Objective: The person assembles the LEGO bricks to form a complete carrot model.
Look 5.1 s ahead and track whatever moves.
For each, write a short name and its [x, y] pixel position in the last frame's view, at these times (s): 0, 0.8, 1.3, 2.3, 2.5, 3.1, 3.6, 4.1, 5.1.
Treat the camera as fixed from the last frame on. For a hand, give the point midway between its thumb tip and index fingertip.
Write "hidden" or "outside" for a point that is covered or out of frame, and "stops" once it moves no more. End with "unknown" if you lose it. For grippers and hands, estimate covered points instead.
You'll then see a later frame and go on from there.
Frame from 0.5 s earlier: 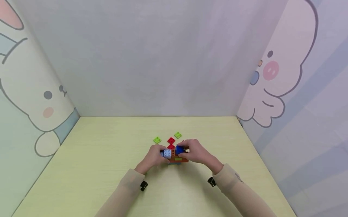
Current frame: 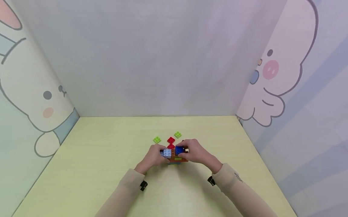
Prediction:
left hand: [169, 158] [169, 160] [169, 159] [169, 160] [169, 160] [168, 159] [165, 161] [155, 162] [143, 173]

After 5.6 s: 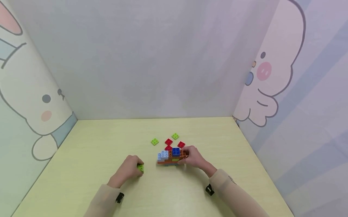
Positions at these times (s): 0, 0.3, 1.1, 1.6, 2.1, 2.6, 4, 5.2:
lime green square LEGO brick: [140, 168] [144, 161] [155, 151] [163, 148] [167, 150] [168, 151] stops
left hand: [141, 172] [144, 164] [158, 153] [165, 151] [171, 154] [171, 155] [172, 155] [168, 159]

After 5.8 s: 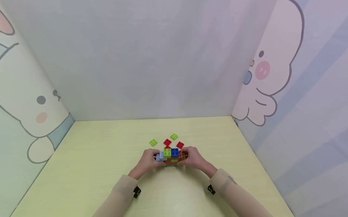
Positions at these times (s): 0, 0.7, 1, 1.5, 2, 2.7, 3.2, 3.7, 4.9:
right hand: [177, 161] [182, 164] [185, 157] [182, 146] [179, 149] [183, 147] [180, 148] [178, 152] [176, 155]

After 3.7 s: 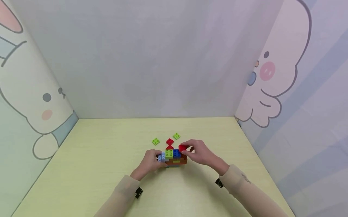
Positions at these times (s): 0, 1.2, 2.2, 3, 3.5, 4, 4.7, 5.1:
left hand: [166, 163] [166, 163] [166, 164] [166, 164] [166, 164] [166, 164] [165, 161] [159, 150]
right hand: [181, 152] [179, 155] [178, 155] [178, 157] [178, 162] stops

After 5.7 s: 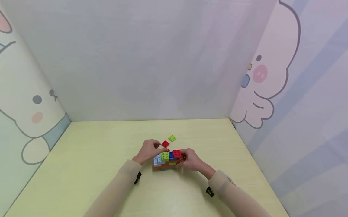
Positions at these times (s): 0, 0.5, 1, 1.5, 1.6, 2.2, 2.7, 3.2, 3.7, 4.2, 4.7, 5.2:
red square LEGO plate: [166, 150] [166, 150] [162, 149] [156, 149] [155, 148] [155, 147] [159, 152] stops
left hand: [164, 150] [165, 151] [162, 152] [158, 153] [157, 152] [157, 150] [162, 155] stops

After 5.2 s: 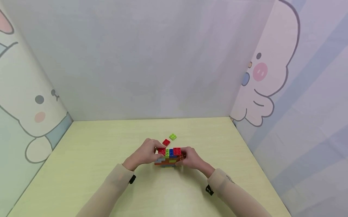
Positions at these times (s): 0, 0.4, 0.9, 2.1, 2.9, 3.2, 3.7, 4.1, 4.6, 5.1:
left hand: [165, 154] [165, 154] [166, 154] [166, 154] [166, 154] [162, 144] [165, 143] [167, 145] [166, 145] [163, 142]

